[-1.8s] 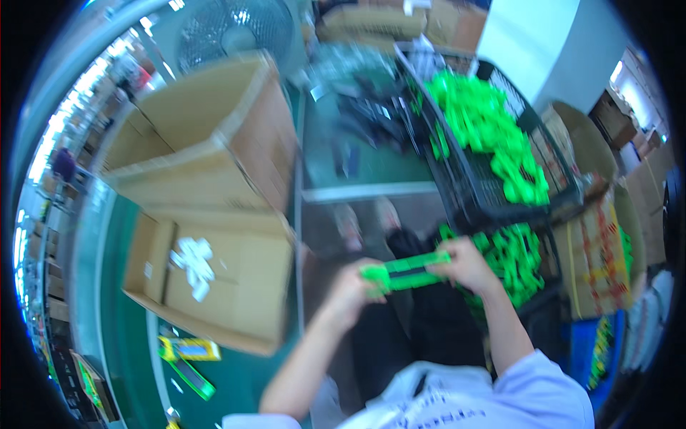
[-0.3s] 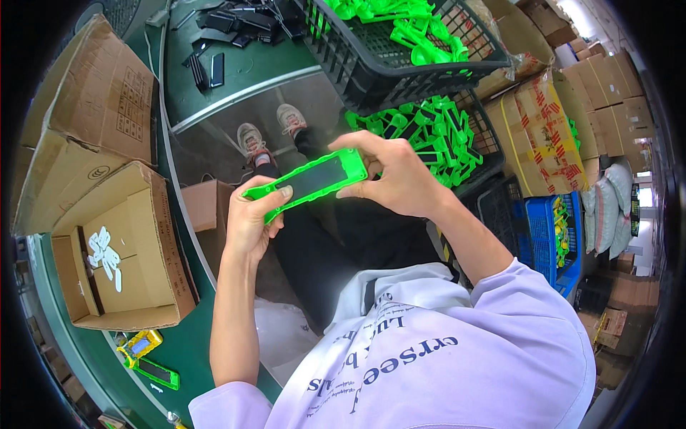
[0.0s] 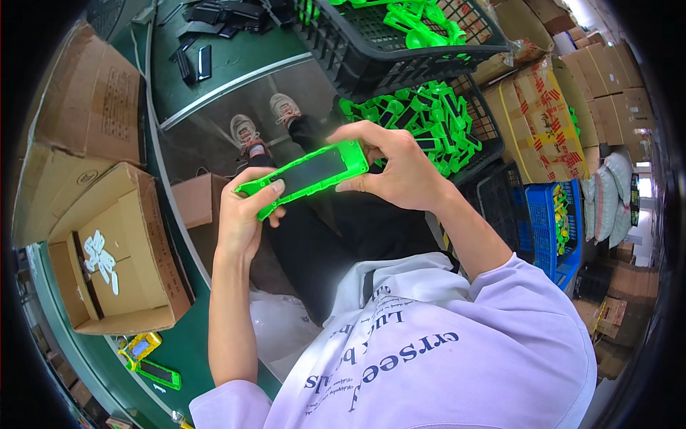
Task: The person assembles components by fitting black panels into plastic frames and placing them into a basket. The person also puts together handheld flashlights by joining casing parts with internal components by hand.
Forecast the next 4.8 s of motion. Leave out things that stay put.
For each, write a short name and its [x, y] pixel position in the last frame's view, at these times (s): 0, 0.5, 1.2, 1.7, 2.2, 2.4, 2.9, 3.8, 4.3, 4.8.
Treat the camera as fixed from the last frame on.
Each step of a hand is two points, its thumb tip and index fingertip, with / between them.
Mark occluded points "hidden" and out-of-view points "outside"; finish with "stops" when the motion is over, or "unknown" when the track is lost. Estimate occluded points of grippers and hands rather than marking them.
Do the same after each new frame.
green plastic frame: hidden [416, 26] [240, 130] [258, 174] stops
black rectangular panel: [204, 62] [204, 62] [204, 62] [204, 62] [219, 60] [219, 61] [219, 60] [212, 60] [218, 54] [223, 61]
left hand: [279, 181]/[275, 173] [277, 172]/[273, 165] [261, 186]/[227, 132] [259, 176]/[259, 160] [262, 171]/[264, 157] [263, 170]/[265, 157] [264, 170]/[268, 156] stops
right hand: [342, 182]/[337, 139] [439, 38]/[454, 38] [263, 126]/[283, 138] [199, 62]/[222, 54] [207, 63]/[222, 44] [208, 63]/[223, 43] [209, 62]/[220, 51] [207, 60]/[218, 53] [211, 52]/[217, 50] [218, 66]/[228, 51]

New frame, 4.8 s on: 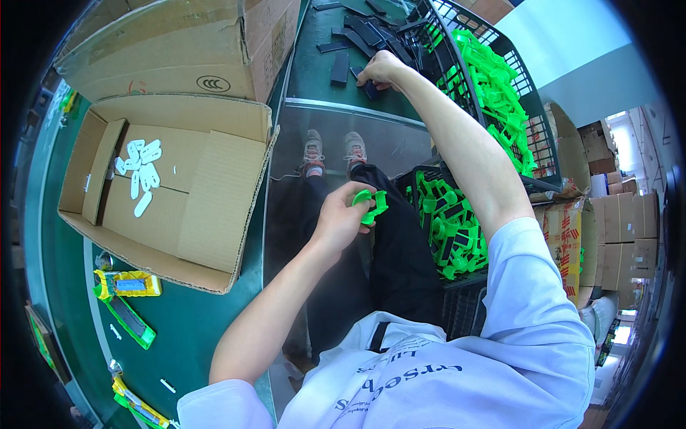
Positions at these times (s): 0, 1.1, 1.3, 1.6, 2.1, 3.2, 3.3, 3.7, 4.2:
green plastic frame: [370, 205] [371, 205] [371, 205] [371, 205] [371, 205] [366, 172] [369, 173] [371, 173] [376, 170]
black rectangular panel: [366, 85] [364, 83] [361, 81] [360, 78] [360, 78] [382, 156] [391, 152] [397, 163] [391, 170]
right hand: [355, 84]/[368, 78] [357, 84]/[368, 78] [351, 88]/[367, 77] [349, 89]/[367, 73] [350, 89]/[368, 71] [387, 170]/[378, 142] [385, 164]/[381, 145] [394, 158]/[416, 136] [403, 157]/[418, 152]

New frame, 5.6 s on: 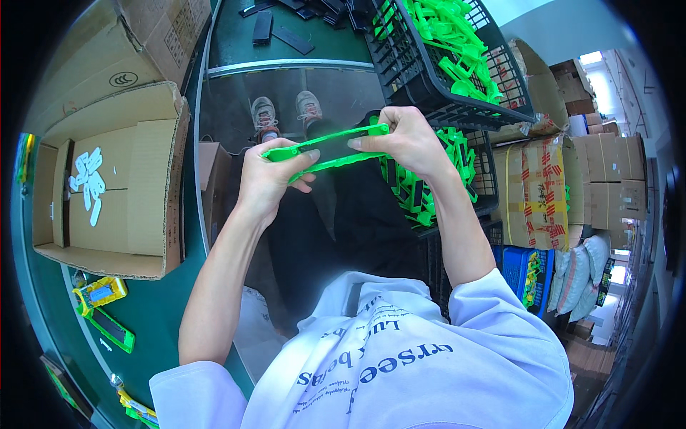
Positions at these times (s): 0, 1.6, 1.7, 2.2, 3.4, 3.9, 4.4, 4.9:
green plastic frame: hidden [474, 84] [474, 84] [460, 79] [299, 128] [302, 123] [299, 121] [296, 122]
black rectangular panel: [293, 40] [293, 40] [293, 40] [293, 40] [295, 52] [316, 106] [308, 113] [305, 115]
left hand: [317, 154]/[308, 151] [303, 146]/[301, 138] [305, 140]/[307, 138] [307, 149]/[306, 145] [283, 142]/[286, 131] [292, 140]/[295, 121] [289, 138]/[293, 123] [287, 138]/[290, 130]
right hand: [357, 146]/[385, 143] [456, 161]/[481, 149] [503, 103]/[515, 110] [467, 66]/[461, 60] [312, 55]/[316, 48] [329, 84]/[327, 78] [323, 101]/[336, 87] [323, 102]/[333, 89]

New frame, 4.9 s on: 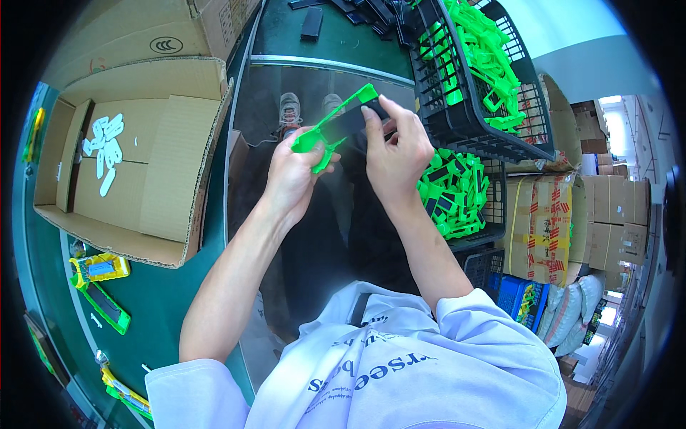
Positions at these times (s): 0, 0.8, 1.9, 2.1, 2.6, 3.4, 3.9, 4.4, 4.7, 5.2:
green plastic frame: [333, 127] [364, 162] [378, 179] hidden hidden hidden hidden hidden hidden hidden
black rectangular panel: [352, 122] [371, 162] [393, 178] hidden hidden hidden hidden hidden hidden hidden
small stack of black panels: [311, 24] [311, 24] [311, 24] [311, 24] [311, 24] [325, 27] [323, 27] stops
left hand: [325, 141]/[328, 133] [354, 162]/[351, 157] [364, 169]/[357, 154] [340, 139]/[336, 136] [351, 160]/[342, 152] [354, 164]/[348, 155] [353, 166]/[351, 159] [355, 172]/[351, 164] unknown
right hand: [369, 113]/[381, 102] [394, 160]/[412, 160] [419, 199]/[430, 159] [482, 199]/[506, 192] [317, 29]/[338, 37] [321, 17]/[325, 21] [334, 22]/[325, 18] [326, 23]/[326, 20] stops

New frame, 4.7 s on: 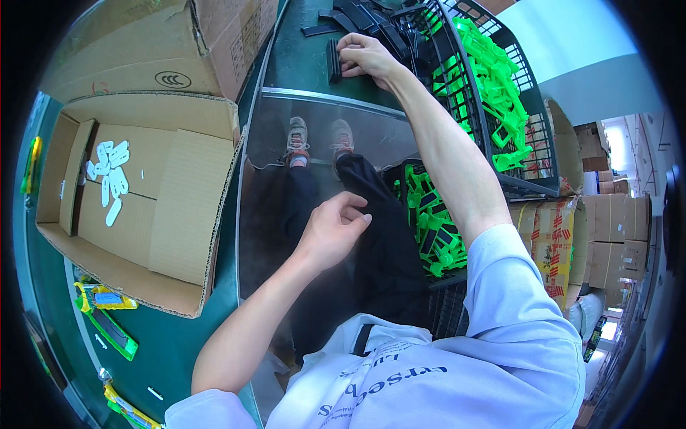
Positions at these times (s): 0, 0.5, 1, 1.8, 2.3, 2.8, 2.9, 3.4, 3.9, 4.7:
small stack of black panels: [333, 61] [334, 61] [336, 62] [339, 68] [328, 65] [338, 68] [343, 68] [345, 69] [339, 69] hidden
black rectangular panel: hidden hidden hidden [318, 65] [318, 64] [317, 63] [317, 63] [317, 63] [317, 63] [297, 64]
right hand: [338, 56]/[337, 51] [339, 55]/[341, 53] [339, 54]/[338, 53] [326, 56]/[330, 60] [312, 63]/[330, 64] [325, 56]/[338, 58] [331, 55]/[339, 59] [339, 56]/[341, 64] [321, 51]/[350, 42] [288, 83]/[306, 65]

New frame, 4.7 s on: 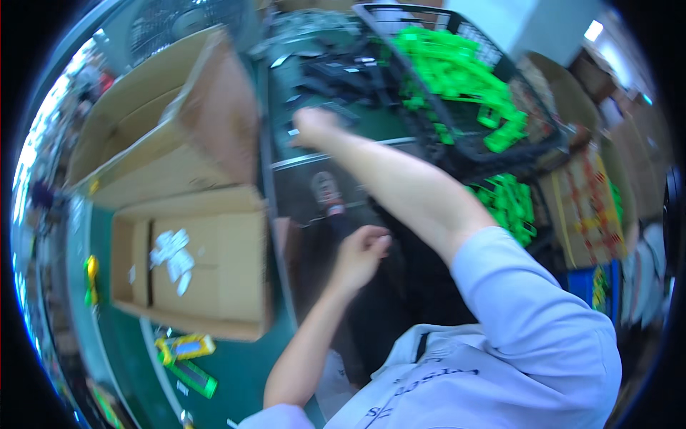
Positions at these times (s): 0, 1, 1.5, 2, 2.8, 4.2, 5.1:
green plastic frame: hidden [436, 125] [435, 123] [406, 140] [383, 207] [378, 218] [386, 212]
black rectangular panel: [294, 133] hidden hidden [432, 190] [407, 233] [388, 230] [401, 212]
left hand: [385, 239]/[385, 234] [379, 240]/[381, 236] [381, 237]/[384, 234] [397, 243]/[381, 191] [364, 215]/[378, 214] [379, 219]/[385, 217] [372, 221]/[377, 213]
right hand: [294, 150]/[303, 130] [433, 113]/[430, 103] [431, 119]/[427, 116] [448, 183]/[424, 155] [401, 227]/[393, 209] [389, 214]/[402, 204] [410, 202]/[422, 190]

